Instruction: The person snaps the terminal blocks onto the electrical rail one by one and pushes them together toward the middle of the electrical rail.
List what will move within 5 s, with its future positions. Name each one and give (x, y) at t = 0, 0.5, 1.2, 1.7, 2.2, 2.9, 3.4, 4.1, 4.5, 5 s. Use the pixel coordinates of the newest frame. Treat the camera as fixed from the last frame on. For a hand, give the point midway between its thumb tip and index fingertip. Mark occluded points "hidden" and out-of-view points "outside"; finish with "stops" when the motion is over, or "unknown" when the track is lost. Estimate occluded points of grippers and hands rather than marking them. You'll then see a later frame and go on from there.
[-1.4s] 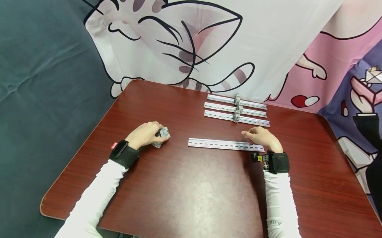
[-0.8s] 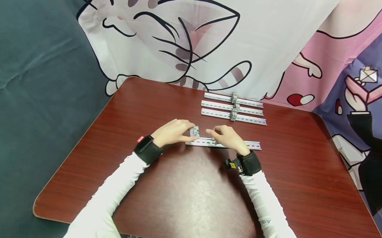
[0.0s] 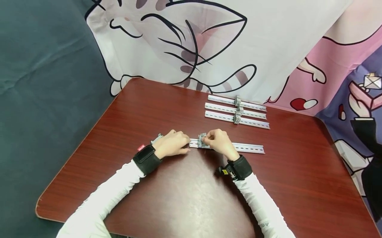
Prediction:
gray terminal block: (203, 140) (197, 143) stops
gray terminal block: hidden (160, 139) (160, 139) (160, 139) (161, 138) (162, 138) (183, 133) (199, 135) (208, 143) (207, 143)
left hand: (184, 148) (185, 152) (183, 151) (184, 152) (155, 139) (154, 141) (176, 136) (191, 139) (186, 143) (187, 145)
right hand: (199, 141) (194, 143) (191, 144) (190, 144) (189, 143) (199, 142) (190, 143) (196, 137) (209, 141) (208, 141)

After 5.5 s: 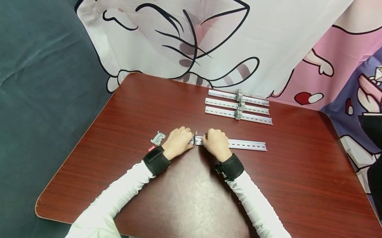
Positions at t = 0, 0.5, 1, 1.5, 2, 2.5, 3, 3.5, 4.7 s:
gray terminal block: (158, 138) (158, 138) (158, 138) (158, 138) (158, 138) (158, 138) hidden hidden (195, 128)
left hand: (187, 143) (186, 142) (186, 141) (186, 141) (186, 141) (184, 140) (157, 126) (161, 131) (194, 126)
right hand: (203, 139) (203, 139) (203, 139) (203, 139) (203, 139) (203, 139) (202, 140) (202, 139) (196, 135)

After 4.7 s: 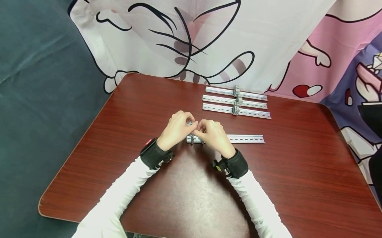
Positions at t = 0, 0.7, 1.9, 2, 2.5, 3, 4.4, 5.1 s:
gray terminal block: (192, 125) (212, 128) (248, 137) (248, 137) (247, 136) (248, 137) (244, 136) (233, 137)
left hand: (190, 123) (182, 133) (183, 139) stops
right hand: (192, 132) (212, 131) (248, 137) (248, 137) (248, 135) (248, 135) (245, 136) (233, 137)

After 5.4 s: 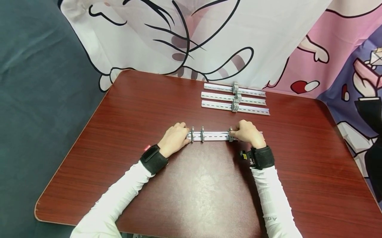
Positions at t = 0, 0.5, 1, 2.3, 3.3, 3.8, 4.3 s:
gray terminal block: (202, 135) (202, 135) (202, 135) (210, 134) (220, 133) (224, 133) (225, 133)
right hand: (229, 136) (228, 128) (217, 125) (207, 140) (217, 137) (221, 137) (222, 136)

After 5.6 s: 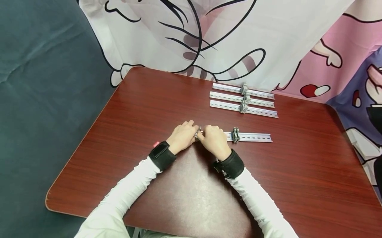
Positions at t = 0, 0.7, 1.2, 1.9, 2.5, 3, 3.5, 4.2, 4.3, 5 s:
gray terminal block: (200, 132) (201, 132) (204, 133) (211, 133) (216, 133) (222, 133) (227, 133) (232, 133) stops
right hand: (198, 136) (197, 137) (199, 138) (208, 138) (212, 138) (219, 137) (224, 137) (228, 136) (229, 136) (234, 135)

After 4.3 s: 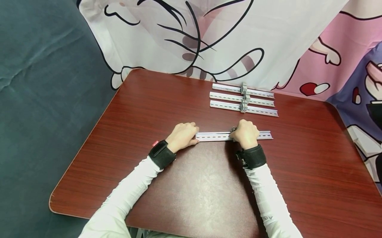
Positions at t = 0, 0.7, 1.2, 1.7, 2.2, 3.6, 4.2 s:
slotted metal rail: (234, 136) (234, 136) (237, 135) (243, 128) (244, 121) stops
gray terminal block: (233, 133) (234, 134) (237, 133) (243, 126) (244, 119) stops
gray terminal block: hidden (236, 134) (239, 133) (245, 126) (246, 119) stops
gray terminal block: hidden (238, 134) (241, 133) (247, 126) (247, 119) stops
left hand: (191, 139) (192, 139) (188, 134) (187, 130) (186, 131) stops
right hand: (229, 135) (234, 135) (236, 132) (242, 126) (242, 119) stops

